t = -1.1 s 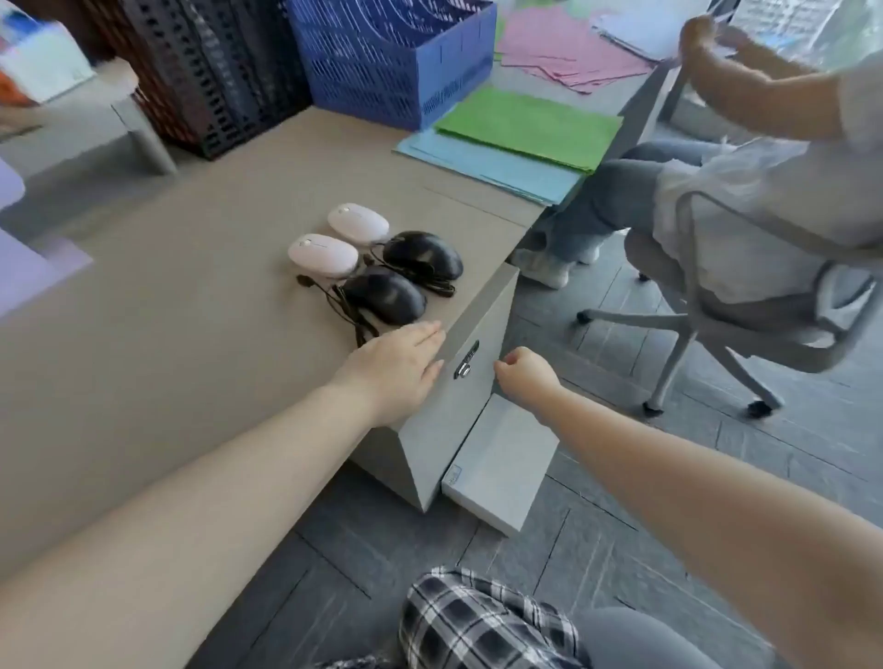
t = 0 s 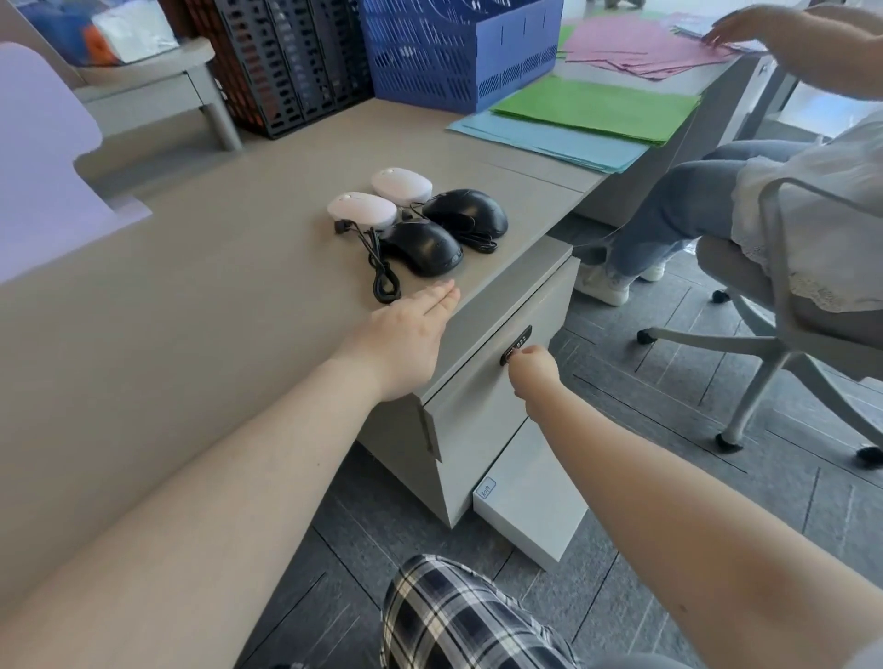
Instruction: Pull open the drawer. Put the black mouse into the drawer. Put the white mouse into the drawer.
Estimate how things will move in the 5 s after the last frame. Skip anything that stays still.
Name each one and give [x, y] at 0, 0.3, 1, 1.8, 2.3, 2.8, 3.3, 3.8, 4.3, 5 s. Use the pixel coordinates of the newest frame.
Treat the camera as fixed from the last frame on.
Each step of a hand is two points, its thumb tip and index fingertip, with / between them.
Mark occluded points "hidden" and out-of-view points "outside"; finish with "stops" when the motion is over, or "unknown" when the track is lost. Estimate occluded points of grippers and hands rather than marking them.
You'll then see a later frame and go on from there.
beige cabinet drawer: [499, 375] [528, 380] [583, 428] [604, 440] stops
black wired mouse: [421, 247] [421, 247] [421, 247] [421, 247] [433, 246] [486, 263] [583, 327] [558, 394] [541, 394] [536, 394]
black wired mouse: [466, 215] [466, 215] [466, 215] [466, 215] [458, 210] [518, 222] [611, 301] [572, 361] [556, 359] [558, 362]
left hand: [436, 321]/[460, 278] [442, 323]/[454, 277] [481, 346]/[464, 289] [444, 269]/[392, 220] [474, 261]/[416, 209] [520, 281]/[478, 234] [617, 354]/[571, 294] [588, 413]/[549, 376] [571, 416]/[521, 374] [551, 343]/[529, 345]
right hand: [520, 355]/[512, 360] [563, 354]/[546, 326] [634, 388]/[655, 414] [563, 316]/[569, 329] [453, 222]/[473, 171] [513, 242]/[534, 200] [612, 319]/[628, 282] [570, 377]/[581, 346] [558, 379]/[565, 342] [573, 323]/[567, 326]

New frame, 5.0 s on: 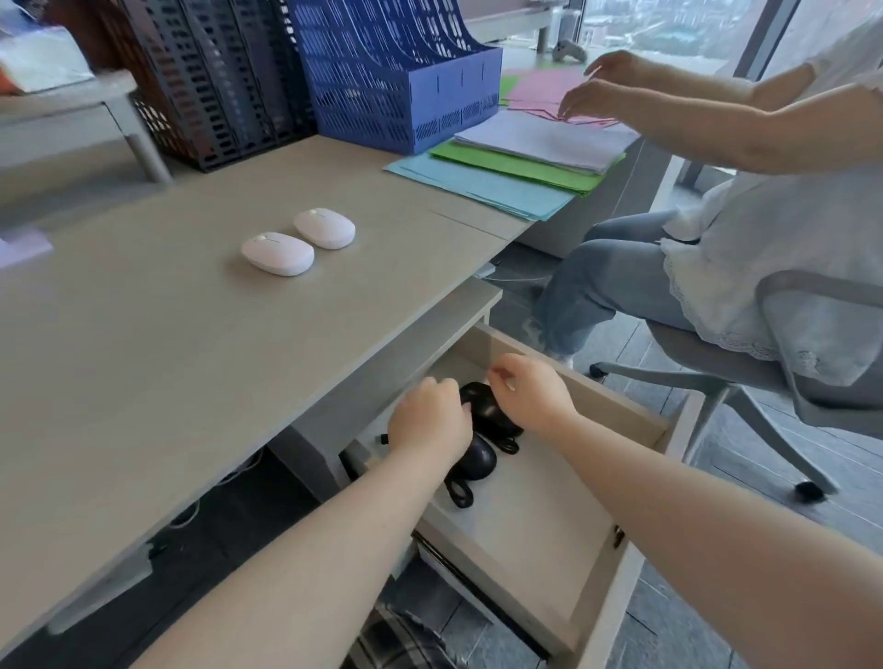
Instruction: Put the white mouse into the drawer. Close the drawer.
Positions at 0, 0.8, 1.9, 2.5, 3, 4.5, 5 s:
beige cabinet drawer: [538, 497] [538, 497] [538, 497] [538, 497] [538, 497] [499, 475] [454, 431]
white wireless mouse: [277, 252] [280, 251] [366, 317] [518, 457] [532, 506] [484, 477] [484, 477]
white wireless mouse: [324, 228] [324, 228] [406, 286] [546, 441] [542, 461] [517, 446] [517, 446]
left hand: [467, 393]/[447, 395] [325, 262]/[256, 233] [412, 333]/[327, 288] [552, 475]/[485, 402] [560, 528]/[506, 472] [428, 305]/[389, 273] [402, 300]/[395, 272]
right hand: [493, 370]/[491, 373] [347, 242]/[376, 219] [405, 308]/[427, 283] [543, 457]/[550, 397] [552, 482]/[559, 445] [603, 419]/[644, 388] [526, 380]/[513, 387]

